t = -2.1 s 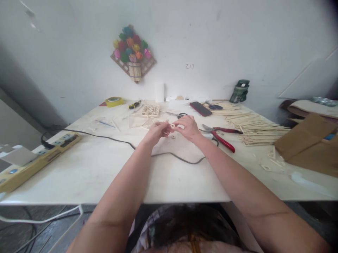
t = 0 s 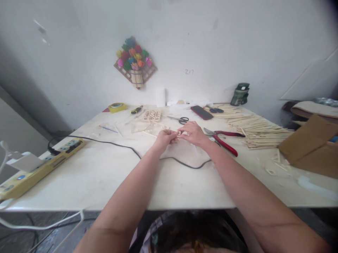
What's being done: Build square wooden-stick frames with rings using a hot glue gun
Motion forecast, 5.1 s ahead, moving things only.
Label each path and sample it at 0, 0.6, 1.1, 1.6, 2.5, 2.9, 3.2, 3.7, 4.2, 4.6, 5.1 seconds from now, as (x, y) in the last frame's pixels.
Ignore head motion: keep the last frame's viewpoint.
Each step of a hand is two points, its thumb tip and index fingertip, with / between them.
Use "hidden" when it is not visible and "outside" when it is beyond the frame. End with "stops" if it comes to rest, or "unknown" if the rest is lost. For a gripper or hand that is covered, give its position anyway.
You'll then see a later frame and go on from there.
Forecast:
left hand: (180, 133)/(178, 138) (179, 133)/(181, 136) (178, 134)/(180, 136) (180, 133)/(179, 135) (178, 133)/(179, 133) (177, 132)/(179, 133) (179, 132)/(179, 134) (179, 134)/(177, 138) (174, 129)/(174, 133) (164, 123)/(164, 128) (178, 131)/(177, 134)

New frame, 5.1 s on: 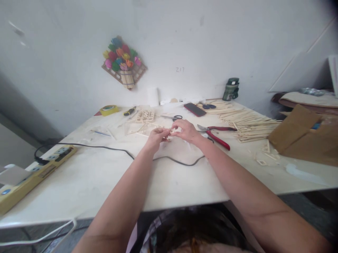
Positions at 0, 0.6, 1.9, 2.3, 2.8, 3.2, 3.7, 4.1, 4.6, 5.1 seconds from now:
red-handled pruning shears: (212, 131) (212, 131) (212, 131) (213, 132) (211, 129) (210, 104) (174, 117) (171, 119) (170, 120) (179, 115)
left hand: (171, 130)/(170, 134) (170, 129)/(170, 133) (170, 130)/(170, 134) (170, 130)/(170, 133) (170, 130)/(170, 133) (168, 128)/(167, 131) (164, 125)/(162, 129) (164, 123)/(163, 129) (164, 124)/(164, 129) (165, 123)/(165, 125)
right hand: (170, 134)/(172, 130) (173, 130)/(170, 129) (189, 119)/(187, 118) (213, 135)/(214, 135) (212, 134)/(214, 132) (210, 111)/(213, 113) (181, 120)/(183, 125) (176, 128)/(177, 126) (169, 142)/(164, 131) (180, 139)/(174, 126)

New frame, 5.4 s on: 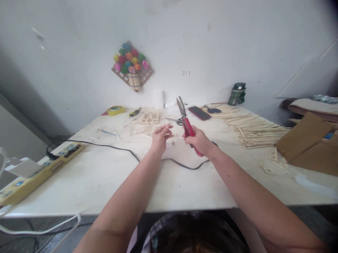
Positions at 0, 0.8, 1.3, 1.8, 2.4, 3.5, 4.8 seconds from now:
small wooden stick ring: (171, 126) (181, 132) (182, 133) (177, 131) (171, 127) stops
red-handled pruning shears: (186, 122) (190, 119) (187, 120) (185, 122) (184, 128) (182, 127) (181, 128)
left hand: (169, 126)/(170, 126) (180, 133)/(179, 135) (181, 133)/(180, 132) (175, 130)/(175, 130) (169, 127)/(169, 126) stops
right hand: (186, 140)/(184, 134) (183, 131)/(185, 125) (183, 132)/(183, 127) (186, 134)/(185, 125) (191, 140)/(190, 126) (188, 141)/(189, 131) (189, 141)/(187, 132)

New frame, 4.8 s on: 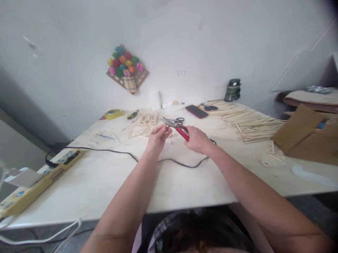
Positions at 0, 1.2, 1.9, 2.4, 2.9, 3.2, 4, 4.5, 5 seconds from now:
small wooden stick ring: (167, 126) (171, 132) (172, 134) (176, 136) (177, 137) (174, 143) (175, 147) stops
red-handled pruning shears: (178, 127) (213, 129) (214, 133) stops
white hot glue gun: (194, 139) (194, 139) (194, 139) (194, 139) (194, 139) (194, 139) (193, 138) (193, 138) (194, 125)
square wooden-stick frame with rings: (149, 131) (149, 131) (149, 131) (149, 131) (149, 131) (154, 133) (155, 124) (163, 124) (162, 125)
left hand: (166, 127)/(165, 126) (167, 129)/(167, 129) (170, 132)/(170, 131) (178, 137)/(174, 135) (147, 129)/(147, 133) (147, 136)/(147, 139) (145, 129)/(147, 131) (153, 126)/(152, 128) (159, 130)/(158, 131)
right hand: (187, 140)/(185, 132) (212, 136)/(218, 130) (204, 124)/(203, 121) (179, 138)/(175, 136) (178, 138)/(176, 137) (176, 143)/(174, 144) (191, 135)/(188, 133) (195, 140)/(195, 136) (190, 129)/(193, 132)

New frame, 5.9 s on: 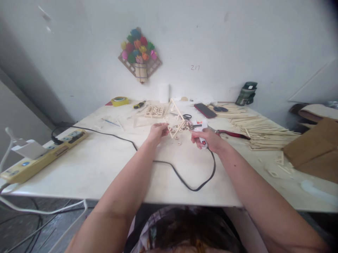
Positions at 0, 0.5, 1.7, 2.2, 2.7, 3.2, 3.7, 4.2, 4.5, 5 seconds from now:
small wooden stick ring: (179, 143) (179, 143) (179, 143) (179, 143) (179, 143) (180, 143) (180, 140) (188, 126) (190, 124) (190, 122)
white hot glue gun: (200, 129) (200, 129) (200, 129) (203, 127) (201, 135) (206, 138) stops
square wooden-stick frame with rings: (173, 119) (176, 120) (176, 120) (171, 115) (176, 116) (174, 114) (174, 113) (181, 116) (184, 118) (184, 119)
left hand: (170, 124)/(168, 127) (171, 125)/(168, 127) (170, 125)/(168, 128) (166, 122)/(165, 123) (165, 122)/(164, 123) (164, 120)/(163, 122) (163, 120)/(162, 122) (167, 121)/(166, 123) stops
right hand: (192, 134)/(194, 139) (191, 135)/(194, 139) (190, 136)/(193, 139) (196, 131)/(202, 134) (200, 137)/(203, 134) (182, 141)/(181, 142) (180, 142)/(181, 141) (185, 129)/(186, 129) (183, 128)/(185, 127) (182, 131)/(182, 127)

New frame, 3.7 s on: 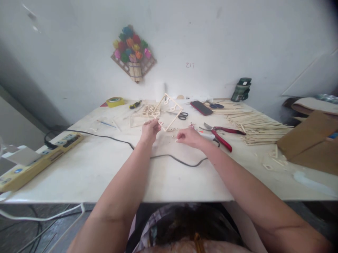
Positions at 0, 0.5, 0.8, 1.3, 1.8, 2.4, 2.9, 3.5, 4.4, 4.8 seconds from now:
small wooden stick ring: (177, 139) (184, 124) (186, 122) (186, 120) (186, 121) (186, 121) (187, 123) (188, 125) stops
square wooden-stick frame with rings: (168, 112) (175, 116) (178, 117) (179, 118) (179, 119) (179, 118) (180, 119) (181, 121) stops
left hand: (159, 120)/(158, 121) (163, 121)/(162, 122) (165, 121)/(165, 123) (164, 121)/(164, 124) (165, 121)/(164, 123) (164, 121)/(164, 123) (166, 122)/(165, 125) stops
right hand: (177, 141)/(178, 140) (181, 128)/(182, 128) (179, 127)/(181, 126) (178, 130)/(178, 126) (179, 128)/(179, 126) (178, 129)/(180, 126) (177, 129)/(178, 128) (176, 129)/(176, 131) stops

